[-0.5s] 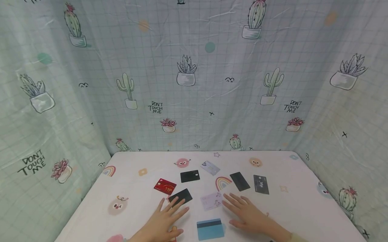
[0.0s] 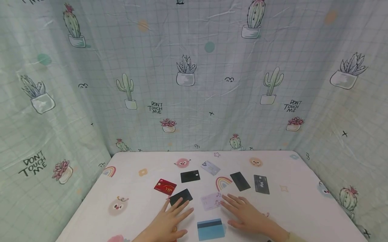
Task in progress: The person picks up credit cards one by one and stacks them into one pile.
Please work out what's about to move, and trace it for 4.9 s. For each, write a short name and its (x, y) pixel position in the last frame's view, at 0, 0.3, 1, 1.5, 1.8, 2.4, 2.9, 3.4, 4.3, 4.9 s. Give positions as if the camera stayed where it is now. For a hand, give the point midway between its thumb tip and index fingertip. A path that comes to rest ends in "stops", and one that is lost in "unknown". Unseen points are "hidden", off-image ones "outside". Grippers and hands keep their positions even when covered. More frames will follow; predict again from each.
left hand: (189, 221) (192, 222) (197, 224) (198, 225) (199, 226) (201, 227) (202, 230) (204, 232) stops
right hand: (222, 213) (222, 213) (219, 217) (217, 219) (215, 222) (214, 226) (214, 227) (214, 229) stops

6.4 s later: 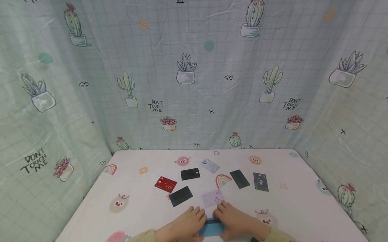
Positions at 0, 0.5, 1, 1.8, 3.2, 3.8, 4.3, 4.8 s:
blue card with magnetic stripe: (212, 227) (212, 226) (212, 227) (211, 226) (207, 220) (202, 220) (199, 219) (198, 219)
left hand: (206, 231) (205, 231) (206, 231) (205, 230) (199, 222) (195, 223) stops
right hand: (215, 228) (215, 228) (214, 228) (213, 227) (211, 222) (206, 222) stops

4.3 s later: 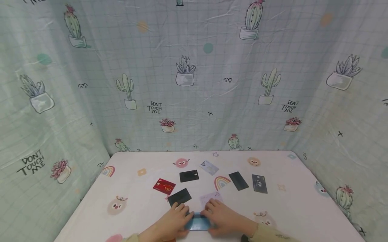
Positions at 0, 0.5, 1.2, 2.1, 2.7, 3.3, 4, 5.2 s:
left hand: (192, 224) (191, 224) (191, 224) (191, 225) (191, 224) (193, 222) (196, 218) (204, 208)
right hand: (202, 224) (202, 224) (201, 224) (202, 224) (204, 224) (210, 221) (215, 214) (220, 203)

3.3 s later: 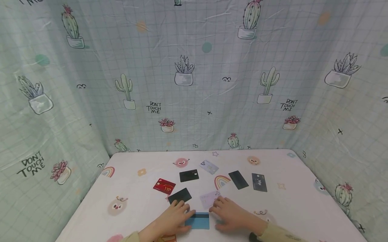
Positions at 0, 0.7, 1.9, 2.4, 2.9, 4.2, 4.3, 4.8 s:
left hand: (193, 222) (196, 217) (204, 207) (206, 207) (207, 207) (207, 204) stops
right hand: (210, 220) (215, 213) (221, 202) (219, 201) stops

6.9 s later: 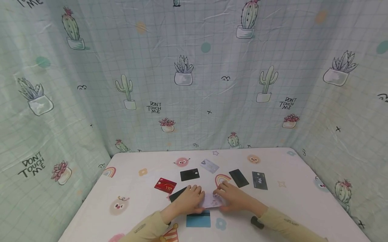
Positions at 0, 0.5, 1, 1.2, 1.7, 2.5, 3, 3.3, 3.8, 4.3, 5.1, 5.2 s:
lavender patterned card: (211, 200) (206, 205) (203, 207) (203, 208) (202, 209) (200, 211) (200, 213) (200, 215) (199, 216) stops
left hand: (204, 203) (199, 209) (196, 211) (195, 211) (194, 213) (193, 214) (192, 216) (192, 218) (191, 219) stops
right hand: (215, 202) (212, 206) (208, 209) (208, 210) (207, 211) (206, 212) (206, 215) (206, 217) (205, 219) (205, 220) stops

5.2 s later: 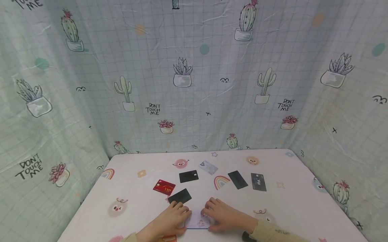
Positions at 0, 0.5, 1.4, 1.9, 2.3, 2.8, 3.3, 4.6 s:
left hand: (189, 223) (189, 223) (189, 223) (189, 223) (189, 223) (187, 222) (184, 216) (172, 211)
right hand: (202, 223) (202, 224) (203, 224) (203, 224) (203, 224) (203, 222) (203, 214) (198, 205)

